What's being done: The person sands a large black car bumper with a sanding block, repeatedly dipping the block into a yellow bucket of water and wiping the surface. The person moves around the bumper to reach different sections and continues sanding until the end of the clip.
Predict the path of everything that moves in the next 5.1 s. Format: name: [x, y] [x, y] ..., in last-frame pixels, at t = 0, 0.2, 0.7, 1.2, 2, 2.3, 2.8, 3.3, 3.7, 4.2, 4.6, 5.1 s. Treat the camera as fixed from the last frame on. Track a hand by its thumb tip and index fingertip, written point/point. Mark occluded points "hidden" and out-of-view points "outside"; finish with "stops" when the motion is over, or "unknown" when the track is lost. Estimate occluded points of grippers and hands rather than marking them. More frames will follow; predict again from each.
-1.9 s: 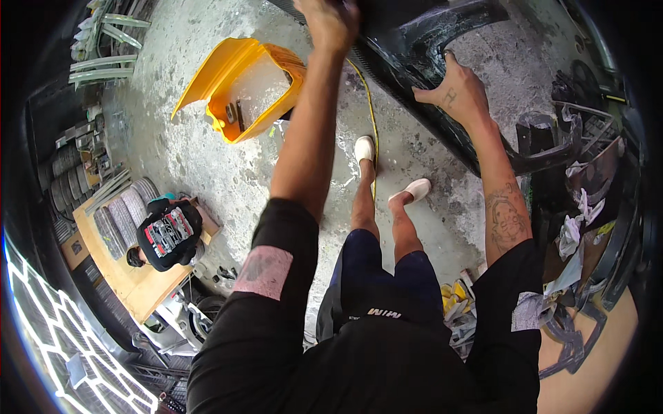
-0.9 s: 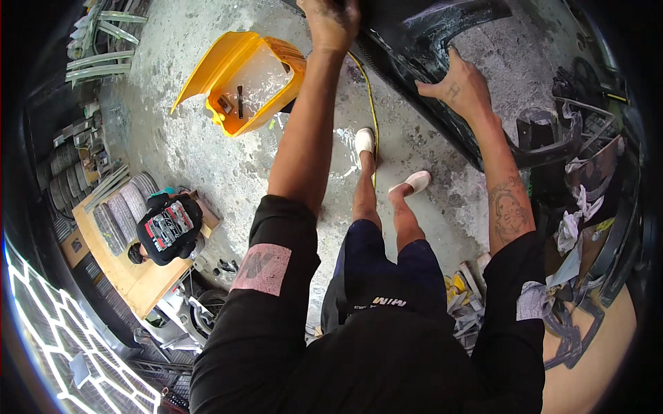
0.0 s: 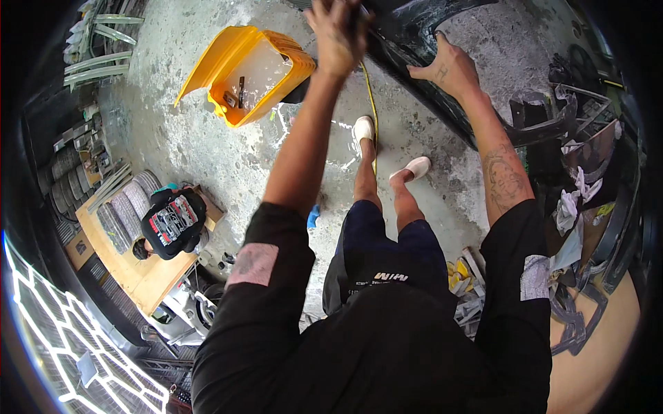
black sandpaper sheet: [357, 21] [352, 28] [350, 8] [345, 13] [369, 32] [375, 39] outside [379, 45] outside [244, 143] [253, 106] [258, 97]
short black sanding block: [357, 21] [352, 28] [350, 8] [345, 13] [369, 32] [375, 39] outside [379, 45] outside [244, 143] [253, 106] [258, 97]
left hand: [361, 12]/[357, 1] [352, 13]/[344, 4] [357, 2]/outside [359, 13]/outside [375, 33]/[372, 12] [384, 41]/[380, 25] [357, 8]/outside [390, 50]/[386, 26] outside [254, 143]/[247, 138] [263, 107]/[255, 101] [273, 95]/[262, 91]
right hand: [412, 69]/[439, 35] [405, 74]/[432, 38] [415, 66]/[439, 35] [409, 72]/[434, 38] [412, 72]/[436, 42] [413, 71]/[437, 43] [406, 70]/[429, 40] [412, 72]/[436, 45] [418, 79]/[448, 49] [330, 68]/[366, 17] [430, 188]/[445, 180] [440, 262]/[444, 259]

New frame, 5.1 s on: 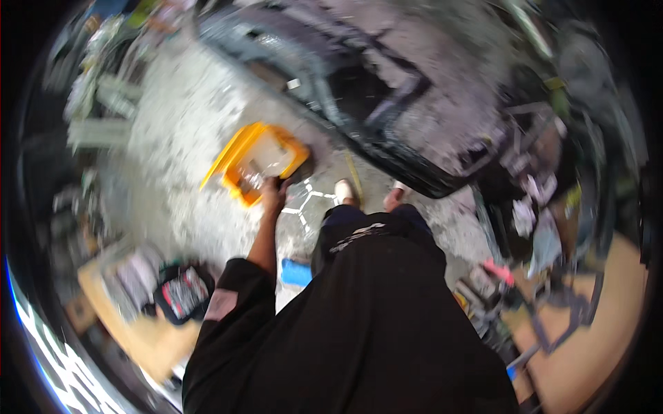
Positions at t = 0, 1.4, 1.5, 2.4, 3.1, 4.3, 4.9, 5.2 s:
black sandpaper sheet: [279, 183] [257, 179] [269, 171] hidden [288, 169] [277, 157] [250, 153] [258, 145]
short black sanding block: [279, 183] [260, 179] [272, 172] hidden hidden hidden [265, 157] [265, 157]
long narrow dark sanding stick: [256, 172] [256, 172] [256, 172] [256, 172] hidden [267, 176] [241, 172] [242, 153]
left hand: [290, 182]/[281, 179] [264, 177]/[258, 179] [276, 166]/[272, 171] [278, 146]/[276, 142] [268, 167]/[266, 165] [262, 164]/[269, 163] [228, 164]/[242, 164] [244, 149]/[247, 138]
right hand: [431, 289]/[434, 286] [359, 189]/[363, 183] [323, 178]/[330, 174] [293, 167]/[296, 158] [279, 153]/[282, 147] [274, 154]/[276, 147] [252, 142]/[253, 140] [261, 133]/[266, 129]

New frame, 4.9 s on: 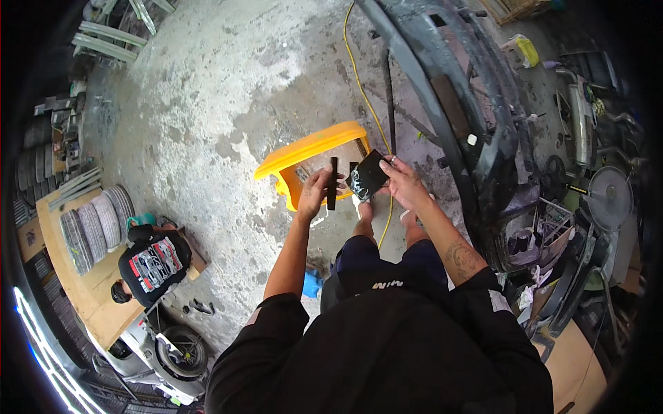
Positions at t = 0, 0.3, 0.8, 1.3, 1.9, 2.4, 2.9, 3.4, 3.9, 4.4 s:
black sandpaper sheet: [369, 174] [410, 185] [457, 192] [453, 210] [463, 213] [478, 214] [469, 220] [462, 221] [465, 221] [477, 220]
long narrow dark sanding stick: [333, 183] [392, 188] [447, 203] [466, 204] [487, 234] [503, 260] [493, 266] [486, 264] [490, 267] [512, 265]
left hand: [326, 168]/[339, 173] [395, 183]/[394, 165] [433, 180]/[430, 165] [439, 193]/[436, 170] [463, 192]/[472, 193] [477, 199]/[485, 195] [469, 206]/[477, 210] [463, 206]/[470, 206] [464, 207]/[473, 209] [477, 235]/[485, 216]
right hand: [383, 164]/[378, 158] [427, 178]/[425, 170] [460, 205]/[465, 192] [465, 209]/[464, 201] [477, 212]/[473, 208] [487, 216]/[481, 215] [484, 220]/[479, 217] [479, 222]/[473, 221] [482, 223]/[476, 221] [489, 228]/[481, 216]

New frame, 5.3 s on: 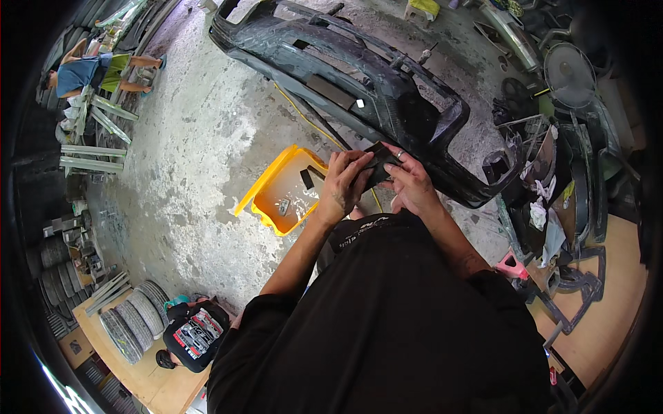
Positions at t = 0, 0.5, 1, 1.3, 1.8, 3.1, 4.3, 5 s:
black sandpaper sheet: [377, 165] [375, 164] [384, 160] [368, 159] [373, 172] [379, 173] [342, 190] [355, 165]
long narrow dark sanding stick: [371, 166] [369, 165] [371, 159] [358, 145] [368, 165] [377, 167] [342, 190] [355, 165]
small white block: [360, 103] [360, 103] [360, 103] [360, 103] [360, 103] [360, 103] [358, 105] [466, 99]
left hand: [366, 172]/[370, 153] [368, 171]/[368, 153] [350, 181]/[345, 163] [332, 154]/[330, 148] [368, 165]/[364, 157] [383, 185]/[377, 152] [347, 195]/[338, 184] [358, 172]/[353, 159]
right hand: [387, 165]/[381, 144] [386, 161]/[380, 145] [405, 146]/[403, 137] [393, 151]/[393, 137] [392, 152]/[384, 155] [392, 162]/[389, 156] [359, 108]/[354, 103] [457, 106]/[460, 103]

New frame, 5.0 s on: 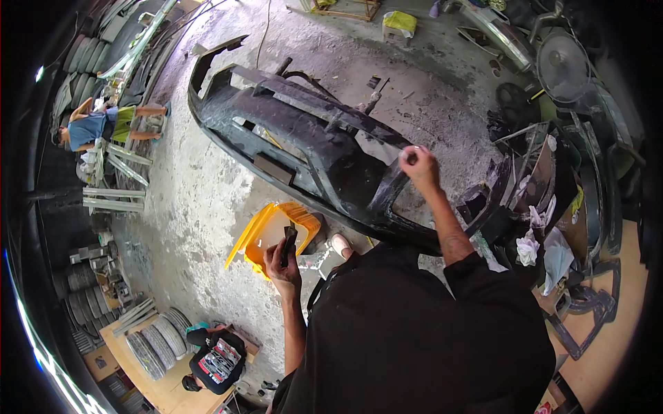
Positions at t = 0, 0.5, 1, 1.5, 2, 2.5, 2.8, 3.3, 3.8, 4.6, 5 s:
black sandpaper sheet: [288, 244] [303, 231] [300, 239] [302, 240] [298, 233] [302, 217] [305, 214] [302, 214] [307, 217] [290, 246] [287, 246]
long narrow dark sanding stick: [288, 244] [303, 231] [300, 239] [302, 240] [298, 233] [302, 217] [305, 214] [302, 214] [307, 217] [290, 246] [287, 246]
small white block: [408, 151] [415, 150] [418, 147] [408, 163] [414, 168] [415, 172] [414, 170] [416, 165] [416, 166] [414, 168] [418, 160]
left hand: [291, 249]/[284, 239] [307, 236]/[303, 224] [305, 243]/[298, 231] [305, 243]/[299, 232] [300, 236]/[296, 225] [305, 223]/[302, 212] [307, 221]/[306, 209] [303, 220]/[301, 210] [308, 224]/[305, 213] [294, 248]/[290, 243] [291, 250]/[284, 248]
right hand: [402, 159]/[406, 154] [411, 160]/[413, 154] [415, 149]/[416, 147] [408, 164]/[409, 161] [413, 169]/[415, 166] [414, 170]/[418, 167] [414, 169]/[417, 166] [415, 163]/[419, 161] [416, 165]/[419, 163] [414, 165]/[419, 163] [417, 160]/[421, 158]

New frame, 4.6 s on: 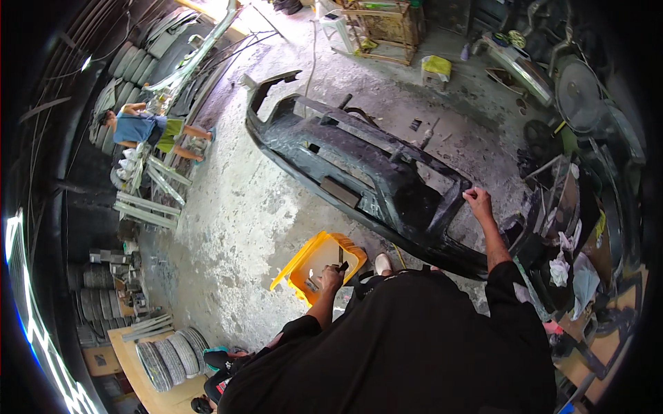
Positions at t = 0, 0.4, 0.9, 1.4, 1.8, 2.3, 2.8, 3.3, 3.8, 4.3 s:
black sandpaper sheet: [341, 270] [337, 271] [334, 274] [335, 276] [340, 289] [339, 289] [339, 282] [340, 284] [344, 285] [345, 287]
long narrow dark sanding stick: [341, 270] [337, 271] [334, 274] [335, 276] [340, 289] [339, 289] [339, 282] [340, 284] [344, 285] [345, 287]
small white block: [465, 195] [466, 189] [470, 183] [467, 181] [462, 179] [472, 183] [472, 185] [466, 188] stops
left hand: [345, 273]/[340, 268] [341, 275]/[334, 272] [339, 276]/[332, 274] [338, 278]/[331, 276] [343, 290]/[337, 288] [343, 291]/[338, 290] [344, 285]/[338, 283] [343, 286]/[337, 286] [347, 288]/[341, 287] [348, 290]/[342, 289]
right hand: [464, 194]/[467, 192] [466, 189]/[468, 189] [469, 183]/[471, 182] [467, 181]/[468, 179] [461, 178]/[462, 176] [472, 184]/[473, 182] [472, 184]/[473, 183] [467, 188]/[467, 186] stops

